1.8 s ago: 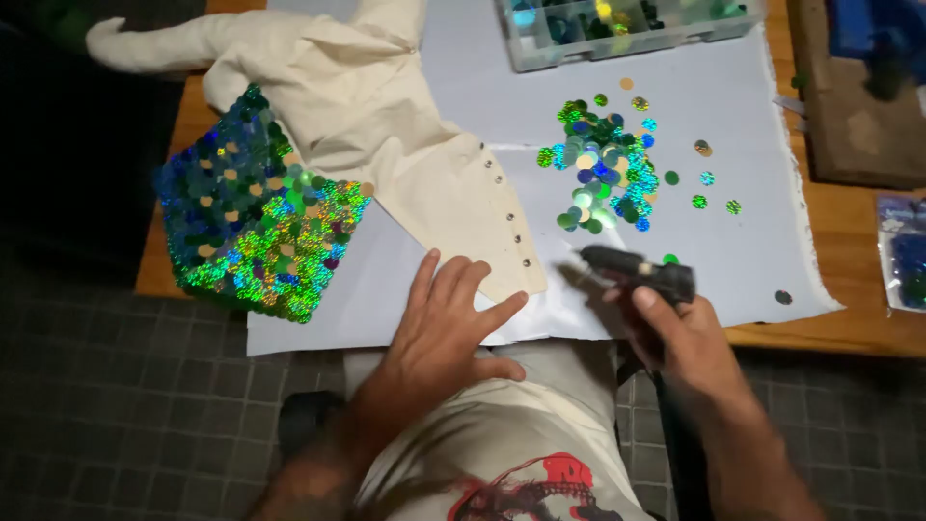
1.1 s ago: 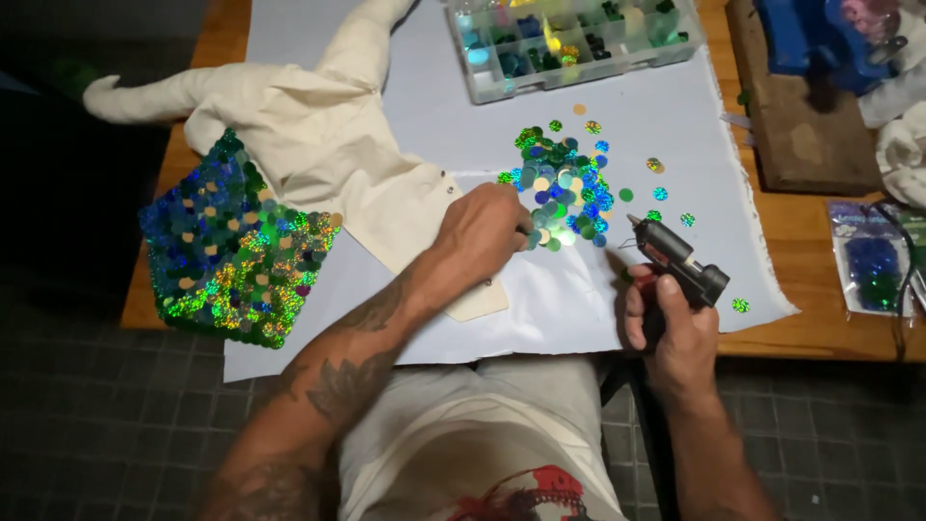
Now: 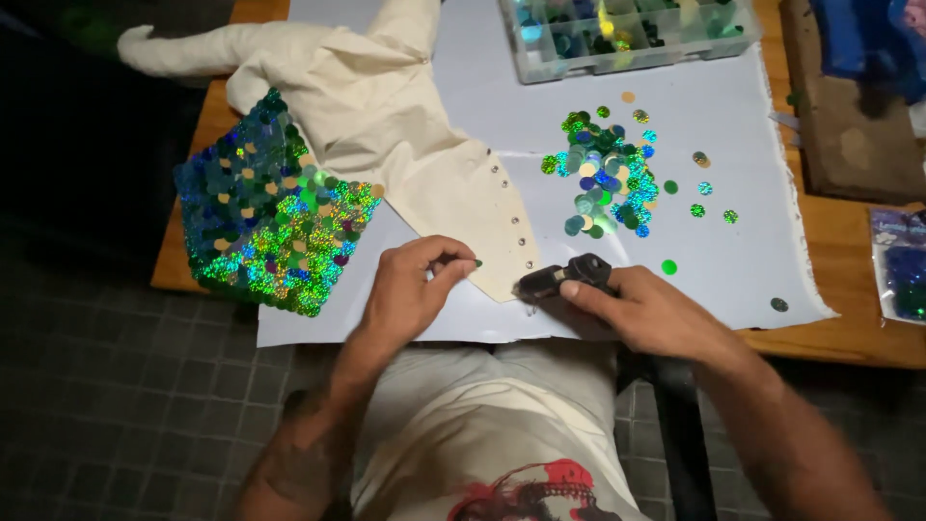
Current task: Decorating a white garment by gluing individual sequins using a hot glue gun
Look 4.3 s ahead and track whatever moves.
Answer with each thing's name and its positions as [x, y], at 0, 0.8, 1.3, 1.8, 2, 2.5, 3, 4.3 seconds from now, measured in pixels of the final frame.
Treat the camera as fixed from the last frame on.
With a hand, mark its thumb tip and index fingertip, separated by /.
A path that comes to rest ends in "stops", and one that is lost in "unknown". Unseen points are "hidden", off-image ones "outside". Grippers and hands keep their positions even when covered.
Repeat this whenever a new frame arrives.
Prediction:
black hot glue gun: [564, 278] [566, 273] [565, 275] [582, 266] [600, 255] [603, 257] [619, 262] [654, 260]
green sequin: [477, 263] [502, 287] [506, 290] [516, 292] stops
left hand: [468, 264]/[473, 255] [491, 285]/[491, 283] [496, 290]/[494, 290] [501, 293]/[504, 296] [507, 291]/[509, 296] [511, 291]/[513, 293] [516, 292]/[507, 284] [487, 310]/[519, 297]
right hand: [568, 290]/[601, 329] [563, 280]/[600, 324] [563, 281]/[598, 327] [575, 269]/[601, 320] [606, 253]/[602, 308] [611, 259]/[593, 301] [633, 267]/[597, 296] [676, 270]/[618, 283]

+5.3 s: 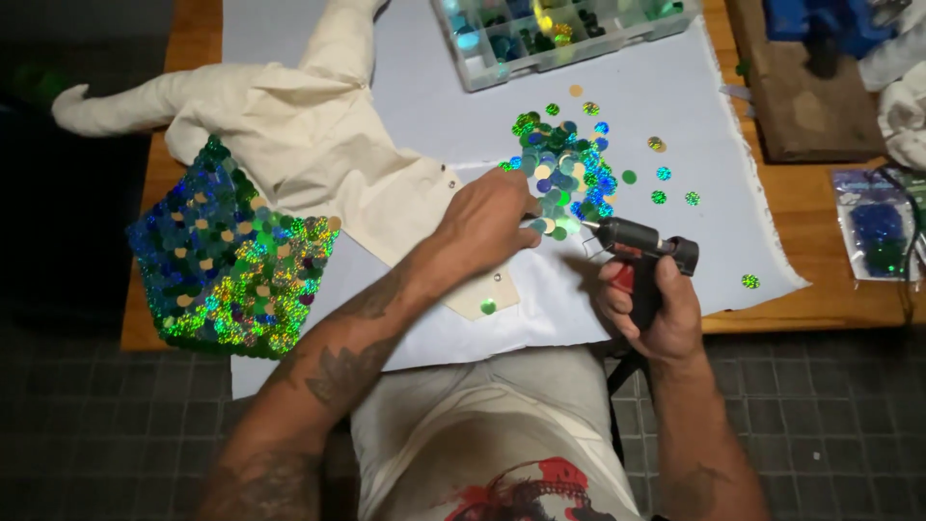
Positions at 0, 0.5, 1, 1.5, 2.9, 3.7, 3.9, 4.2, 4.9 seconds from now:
black hot glue gun: [644, 246] [638, 245] [568, 273] [538, 271] [521, 261] [534, 262] [556, 251] [584, 247] [614, 245]
teal-blue sequin: hidden [538, 227] [485, 262] [479, 291] [474, 301] [480, 296] stops
left hand: [530, 235]/[534, 217] [534, 224]/[537, 221] [480, 268]/[478, 259] [470, 292]/[471, 288] [461, 300]/[461, 302] [469, 296]/[467, 301] [475, 293]/[472, 299] [476, 294]/[474, 292] [464, 282]/[468, 272]
right hand: [672, 254]/[603, 262] [659, 258]/[596, 267] [570, 285]/[571, 320] [536, 283]/[570, 322] [520, 273]/[556, 308] [524, 267]/[561, 309] [556, 248]/[581, 314] [598, 254]/[566, 286] [633, 253]/[585, 272]

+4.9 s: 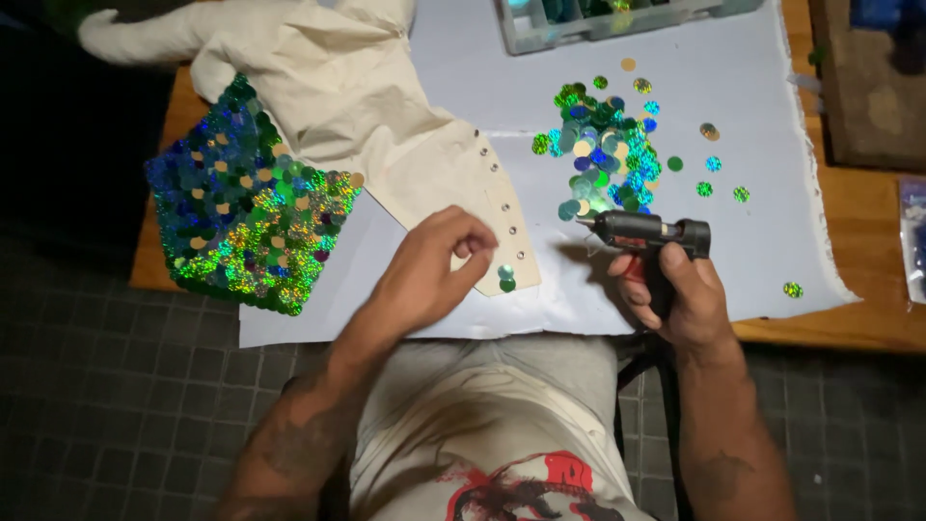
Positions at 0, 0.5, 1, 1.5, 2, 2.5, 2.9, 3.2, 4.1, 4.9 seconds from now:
black hot glue gun: [651, 236] [658, 233] [667, 228] [672, 226] [674, 225] [633, 236] [557, 239] [549, 236] [557, 230] [619, 221]
teal-blue sequin: hidden hidden hidden hidden [579, 195] [532, 229] [488, 261] [491, 263] [496, 265] [503, 266]
left hand: [486, 257]/[491, 248] [472, 274]/[504, 273] [478, 270]/[508, 260] [561, 217]/[567, 201] [578, 205]/[583, 195] [551, 196]/[553, 194] [476, 259]/[479, 258] [476, 261]/[480, 262] [481, 262]/[486, 261] [493, 264]/[488, 245]
right hand: [672, 246]/[615, 261] [680, 241]/[615, 250] [693, 234]/[622, 246] [694, 235]/[626, 249] [695, 235]/[626, 249] [651, 247]/[603, 269] [555, 250]/[576, 291] [547, 245]/[569, 288] [551, 241]/[589, 287] [630, 216]/[588, 248]

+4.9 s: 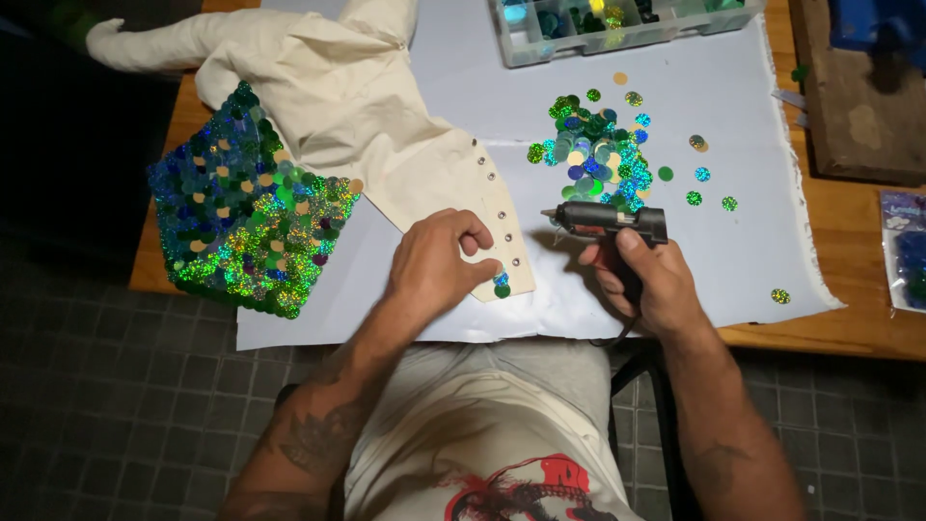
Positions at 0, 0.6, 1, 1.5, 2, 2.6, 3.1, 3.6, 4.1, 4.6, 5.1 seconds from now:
black hot glue gun: [612, 224] [617, 221] [618, 225] [616, 223] [614, 230] [611, 231] [611, 234] [677, 204] [673, 206] [619, 223] [543, 237]
teal-green sequin: hidden hidden hidden hidden hidden hidden hidden hidden [553, 144] [546, 168] [484, 249]
left hand: [489, 267]/[485, 249] [467, 277]/[490, 273] [467, 283]/[494, 272] [457, 289]/[495, 268] [481, 283]/[485, 273] [463, 284]/[477, 271] [488, 300]/[488, 279] [493, 257]/[488, 226] [563, 161]/[555, 150] [536, 168]/[536, 166] [471, 250]/[474, 248]
right hand: [622, 219]/[582, 252] [629, 229]/[585, 250] [629, 227]/[581, 248] [628, 225]/[580, 246] [624, 240]/[581, 257] [621, 237]/[577, 250] [621, 242]/[579, 256] [696, 213]/[630, 222] [689, 219]/[625, 227] [628, 237]/[588, 252] [544, 250]/[589, 288]

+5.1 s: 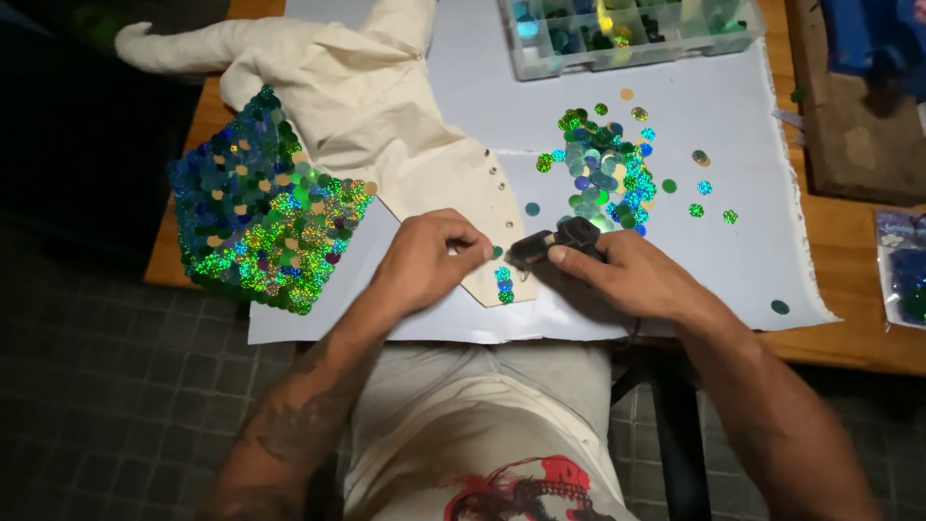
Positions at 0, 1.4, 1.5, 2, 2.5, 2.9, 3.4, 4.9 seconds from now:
black hot glue gun: [554, 242] [548, 242] [542, 241] [541, 243] [568, 232] [594, 231] [599, 233] [596, 291]
teal-green sequin: [496, 252] [491, 293] [489, 293] [490, 289] [502, 270] stops
left hand: [484, 252]/[487, 250] [481, 296]/[484, 294] [479, 298]/[482, 295] [477, 293]/[479, 294] [489, 268]/[488, 275] [489, 266]/[486, 269] [489, 265]/[484, 267] [496, 354]/[504, 287]
right hand: [555, 254]/[597, 293] [556, 252]/[581, 285] [552, 252]/[580, 287] [546, 249]/[578, 283] [559, 239]/[588, 293] [592, 232]/[605, 291] [602, 236]/[605, 289] [592, 317]/[576, 290]

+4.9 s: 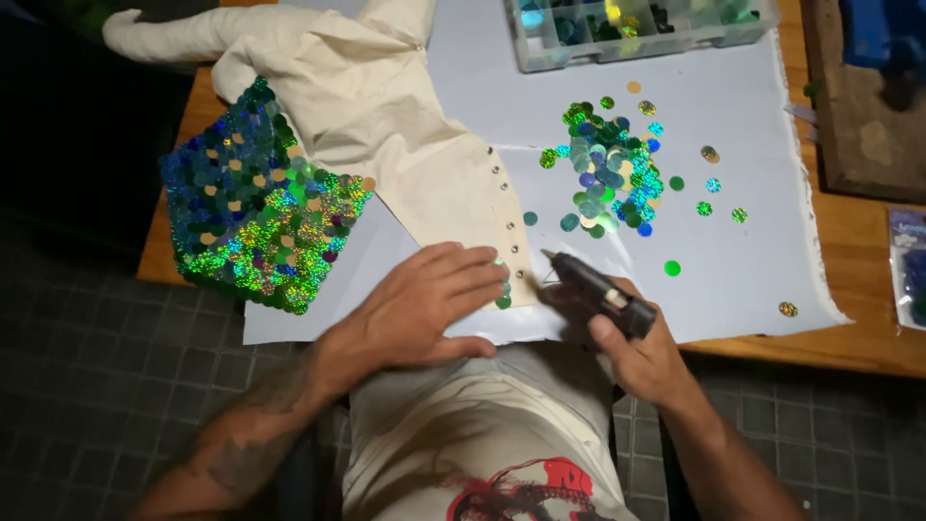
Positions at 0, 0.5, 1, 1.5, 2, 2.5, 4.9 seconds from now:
black hot glue gun: [602, 294] [577, 300] [572, 286] [575, 284] [580, 280] [589, 280] hidden
left hand: [498, 358]/[507, 289] [486, 360]/[506, 302] [485, 372]/[509, 301] [485, 360]/[503, 290] [491, 375]/[512, 300] [496, 373]/[513, 296] [670, 448]/[680, 434]
right hand: [597, 321]/[581, 292] [575, 336]/[557, 288] [569, 318]/[552, 294] [574, 315]/[562, 291] [572, 294]/[563, 277] [581, 301]/[554, 292] outside

